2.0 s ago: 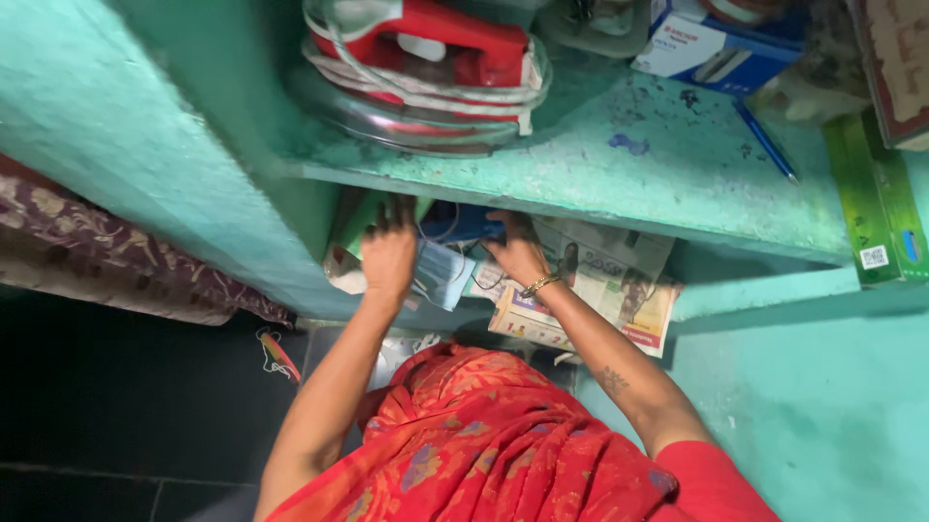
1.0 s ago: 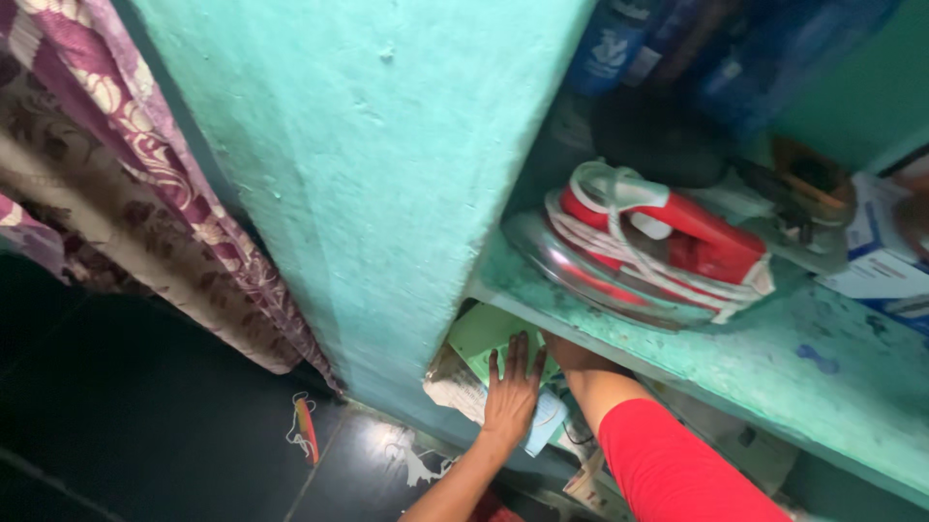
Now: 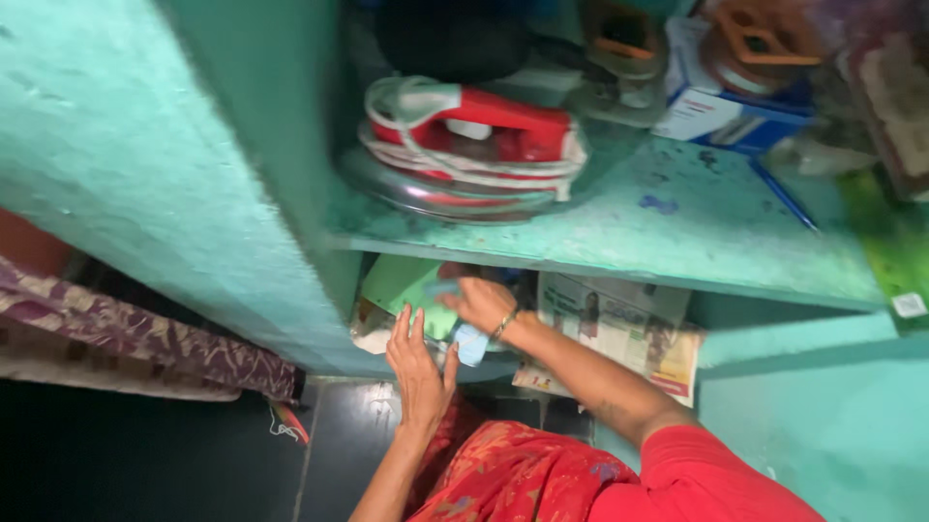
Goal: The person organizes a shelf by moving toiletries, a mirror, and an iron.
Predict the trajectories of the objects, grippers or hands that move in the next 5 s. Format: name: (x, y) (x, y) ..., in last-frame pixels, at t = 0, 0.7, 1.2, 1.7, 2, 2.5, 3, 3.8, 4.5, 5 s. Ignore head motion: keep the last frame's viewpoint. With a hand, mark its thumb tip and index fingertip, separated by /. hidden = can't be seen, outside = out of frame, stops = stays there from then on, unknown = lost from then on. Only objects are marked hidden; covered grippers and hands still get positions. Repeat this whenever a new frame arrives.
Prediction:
small pale bottle with blue cap: (443, 289) (687, 370) outside outside outside outside stops
folded newspaper with photos: (617, 331) (617, 331) (617, 331) (617, 331) (617, 331) (639, 311) (617, 297) (503, 299) (483, 293) (511, 298)
left hand: (453, 346)/(418, 309) (611, 366)/(606, 340) (901, 289)/(899, 261) outside outside (920, 210)/(907, 186) (619, 300)/(618, 301) (569, 361)/(563, 323) (530, 312)/(484, 279) (537, 319)/(495, 285)
right hand: (443, 300)/(447, 277) (624, 356)/(627, 332) (928, 286)/outside (877, 268)/(901, 266) (889, 273)/(911, 271) (784, 320)/(806, 308) (703, 302)/(714, 308) (579, 352)/(566, 332) (676, 337)/(684, 334) (709, 248)/(697, 237)

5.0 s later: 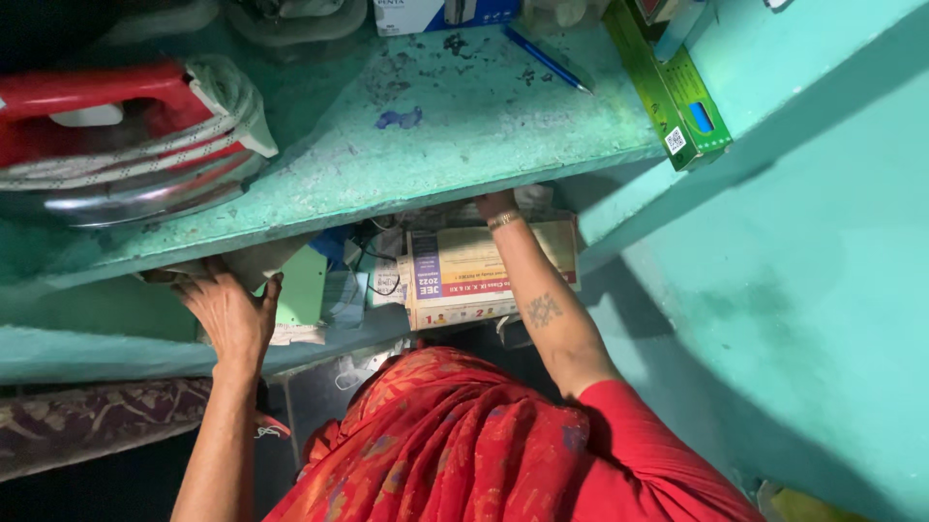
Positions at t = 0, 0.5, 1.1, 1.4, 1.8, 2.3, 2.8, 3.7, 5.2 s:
folded newspaper with photos: (225, 268) (242, 264) (202, 287) (216, 346) stops
newspaper with yellow and red advert: (479, 273) (479, 273) (480, 263) (438, 282) (391, 312) (315, 316) (369, 311) (313, 306) (253, 316)
worn black-and-white newspaper sheet: (530, 200) (530, 200) (530, 200) (530, 200) (530, 200) (436, 277) (412, 292) (368, 339) hidden
left hand: (279, 280)/(209, 257) (293, 284)/(235, 275) (299, 265)/(251, 250) (327, 282)/(258, 256) (377, 336)/(356, 288) (292, 320)/(269, 289) (364, 332)/(315, 278) (327, 317)/(307, 302) (229, 273)/(214, 268)
right hand: (487, 145)/(476, 135) (413, 172)/(407, 172) (513, 242)/(551, 225) (494, 257)/(507, 251) (385, 316)/(372, 305) (500, 283)/(529, 280) (374, 283)/(373, 277) (335, 292)/(328, 285) (343, 220)/(335, 199)

